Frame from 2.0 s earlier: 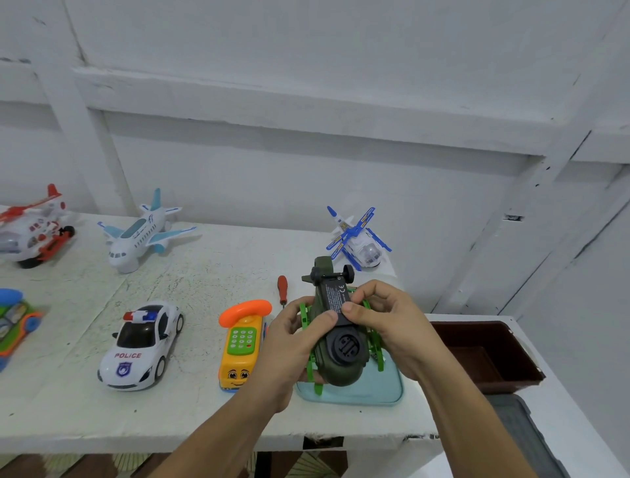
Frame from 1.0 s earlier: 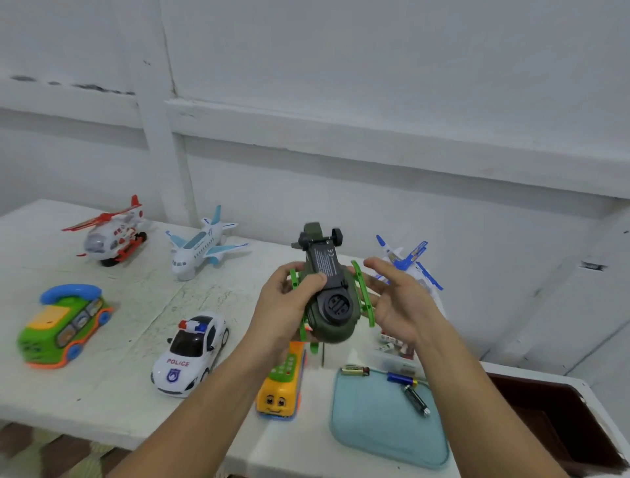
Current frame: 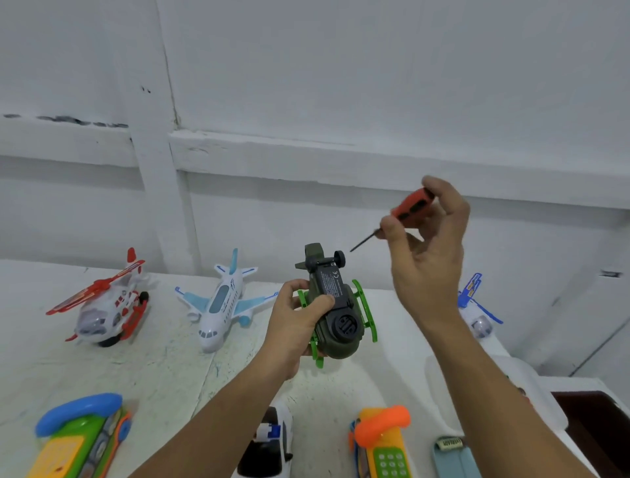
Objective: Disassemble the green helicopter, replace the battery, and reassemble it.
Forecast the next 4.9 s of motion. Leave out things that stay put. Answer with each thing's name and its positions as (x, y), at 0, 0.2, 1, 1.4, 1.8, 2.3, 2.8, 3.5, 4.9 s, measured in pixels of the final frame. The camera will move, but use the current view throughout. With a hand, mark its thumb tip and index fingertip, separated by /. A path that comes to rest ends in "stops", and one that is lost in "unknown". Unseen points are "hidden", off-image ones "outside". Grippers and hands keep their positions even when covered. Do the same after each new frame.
green toy helicopter: (334, 306) (334, 305) (335, 300) (336, 298) (337, 299) (339, 295) (337, 292) (332, 293) (336, 303)
red-handled screwdriver: (399, 217) (367, 219) (366, 211) (367, 211) (356, 215) (353, 210) (359, 213) (387, 263) (404, 409)
left hand: (331, 296)/(316, 283) (331, 291)/(315, 279) (333, 287)/(317, 275) (333, 284)/(318, 271) (336, 286)/(320, 273) (337, 282)/(323, 270) (337, 279)/(322, 267) (332, 281)/(316, 269) (315, 272)/(329, 279)
right hand: (389, 218)/(421, 182) (367, 225)/(391, 189) (365, 220)/(390, 187) (363, 220)/(387, 188) (352, 221)/(374, 193) (351, 198)/(372, 199) (361, 196)/(379, 200) (384, 273)/(379, 258) (339, 295)/(339, 282)

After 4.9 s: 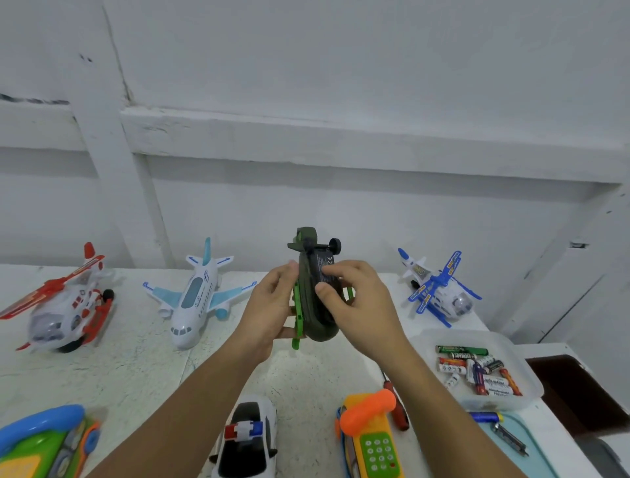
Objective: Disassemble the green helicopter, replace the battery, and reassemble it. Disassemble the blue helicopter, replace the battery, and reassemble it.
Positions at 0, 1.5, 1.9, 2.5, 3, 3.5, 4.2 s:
green toy helicopter: (316, 290) (322, 270) (320, 294) (322, 296) (336, 297) (358, 284) (358, 284)
blue and white toy helicopter: (441, 293) (441, 293) (441, 293) (441, 293) (441, 293) (454, 288) (454, 257)
left hand: (292, 258)/(307, 265) (322, 287)/(308, 260) (327, 304)/(310, 282) (327, 303)/(307, 278) (344, 280)/(323, 247) (462, 283)/(432, 262) (469, 259)/(440, 248)
right hand: (318, 282)/(318, 268) (328, 266)/(322, 269) (331, 285)/(324, 290) (331, 286)/(329, 291) (369, 258)/(368, 260) (484, 270)/(483, 268) (484, 246)/(470, 256)

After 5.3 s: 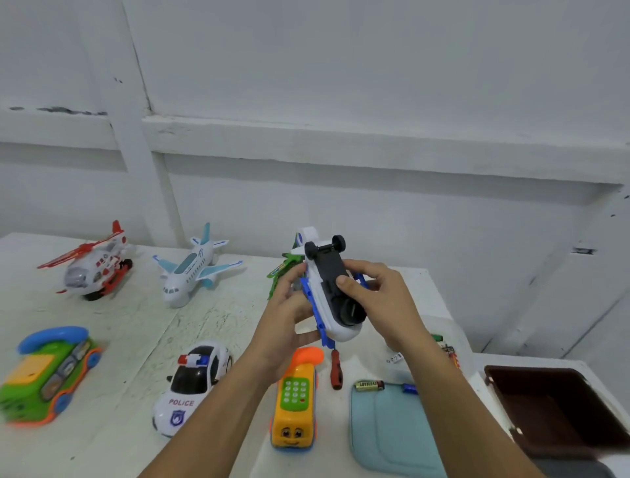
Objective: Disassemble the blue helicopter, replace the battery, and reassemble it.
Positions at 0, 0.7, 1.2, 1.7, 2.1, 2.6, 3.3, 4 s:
blue and white toy helicopter: (331, 289) (289, 295) (280, 295) (289, 292) (301, 294) (309, 294) (328, 299) (349, 307)
red-handled screwdriver: (336, 363) (336, 363) (336, 367) (357, 241) (345, 226) (346, 231) (356, 218) (378, 219)
left hand: (316, 304)/(316, 265) (276, 292)/(285, 286) (271, 294)/(267, 281) (280, 292)/(267, 273) (294, 294)/(275, 274) (303, 295)/(289, 273) (326, 296)/(310, 273) (349, 307)/(333, 284)
right hand: (339, 277)/(333, 259) (346, 305)/(337, 294) (337, 371)/(330, 370) (342, 258)/(342, 238) (347, 220)/(340, 212) (342, 229)/(336, 214) (344, 221)/(342, 194) (380, 221)/(383, 165)

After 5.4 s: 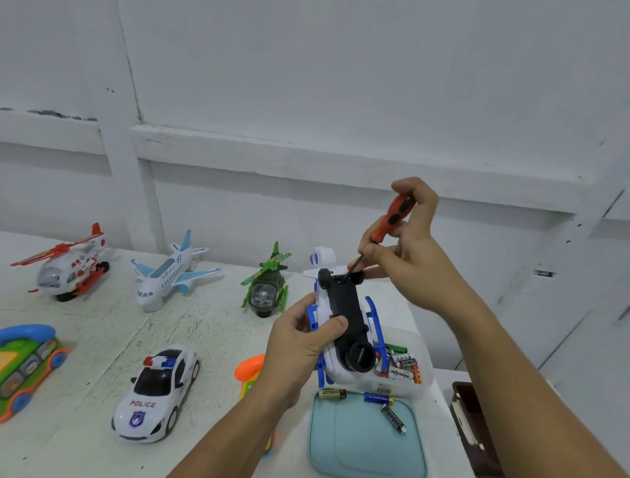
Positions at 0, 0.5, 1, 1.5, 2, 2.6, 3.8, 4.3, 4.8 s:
blue and white toy helicopter: (345, 324) (349, 313) (356, 297) (356, 303) (356, 303) (357, 307) stops
red-handled screwdriver: (386, 225) (403, 225) (415, 250) (416, 261) (438, 278) (411, 311) (413, 285) (403, 276) (419, 271)
white battery: hidden (343, 288) (356, 286) (357, 292) (377, 314) hidden hidden hidden hidden
blue battery: hidden hidden (372, 280) (374, 288) (377, 291) (379, 297) (373, 347) stops
left hand: (342, 321)/(333, 293) (338, 291)/(347, 290) (350, 279)/(355, 274) (353, 285)/(351, 277) (358, 289)/(352, 281) (365, 290)/(358, 289) (353, 290)/(352, 290) (345, 288)/(353, 296) (353, 291)/(355, 288)
right hand: (373, 243)/(385, 190) (387, 247)/(400, 189) (397, 253)/(436, 224) (399, 264)/(435, 239) (419, 288)/(445, 247) (391, 311)/(429, 298) (394, 286)/(431, 272) (389, 278)/(419, 261) (406, 277)/(426, 247)

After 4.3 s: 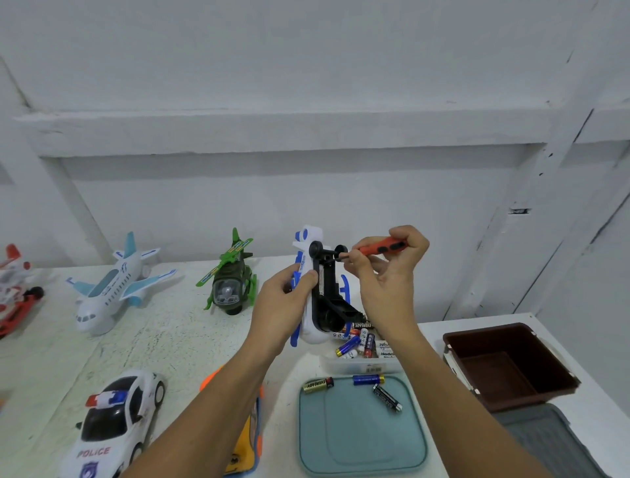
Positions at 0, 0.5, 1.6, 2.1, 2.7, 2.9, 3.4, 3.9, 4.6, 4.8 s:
blue and white toy helicopter: (321, 292) (323, 292) (295, 282) (293, 296) (310, 336) (312, 349) (316, 359) (317, 370) stops
red-handled screwdriver: (372, 248) (390, 238) (396, 285) hidden hidden hidden hidden hidden hidden hidden
black battery: (387, 397) (387, 397) (387, 397) (387, 397) (385, 394) (382, 395) (337, 328) (317, 345) (313, 358) (317, 359)
white battery: hidden (336, 288) (335, 319) hidden hidden hidden hidden hidden hidden hidden
left hand: (310, 271)/(322, 278) (320, 273)/(323, 268) (275, 264)/(286, 266) (270, 279)/(283, 279) (287, 317)/(290, 305) (293, 329)/(296, 318) (295, 342)/(294, 325) (300, 350)/(299, 329) (301, 342)/(301, 323) (302, 346)/(300, 324)
right hand: (357, 252)/(386, 228) (377, 247)/(394, 209) (401, 283)/(408, 278) (391, 293)/(385, 294) (377, 391)/(374, 378) (384, 395)/(370, 383) (351, 332)/(339, 314) (306, 345)/(311, 333) (311, 335)/(319, 308) (313, 338)/(314, 300)

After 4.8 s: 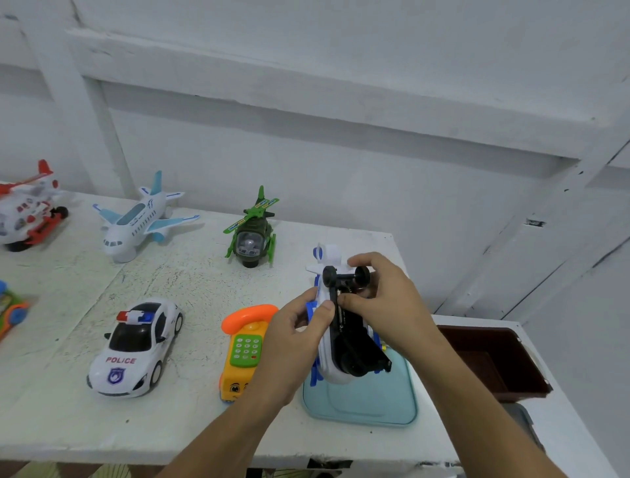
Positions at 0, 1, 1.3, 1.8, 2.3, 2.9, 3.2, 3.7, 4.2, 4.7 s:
blue and white toy helicopter: (343, 325) (329, 311) (331, 316) (335, 321) (331, 322) (331, 322) (311, 301) (309, 288) (326, 301) (336, 304)
black battery: (342, 313) (324, 295) (327, 302) (332, 307) hidden hidden hidden hidden hidden hidden
blue battery: hidden hidden (385, 310) (365, 284) (330, 303) (328, 304) (305, 282) (301, 271) (321, 283) (332, 289)
gold and black battery: hidden hidden hidden hidden hidden hidden hidden (327, 354) (378, 331) (353, 291)
left hand: (328, 300)/(326, 282) (310, 291)/(316, 279) (313, 296)/(319, 283) (318, 300)/(325, 287) (316, 301)/(314, 285) (316, 301)/(317, 286) (292, 282)/(300, 273) (289, 269)/(287, 258) (310, 282)/(305, 267) (327, 284)/(313, 268)
right hand: (339, 295)/(345, 262) (370, 375)/(357, 356) (388, 325)/(389, 303) (366, 288)/(367, 266) (333, 299)/(324, 282) (334, 305)/(338, 296) (376, 295)/(377, 291) (335, 376)/(333, 359) (383, 336)/(378, 333) (353, 295)/(363, 300)

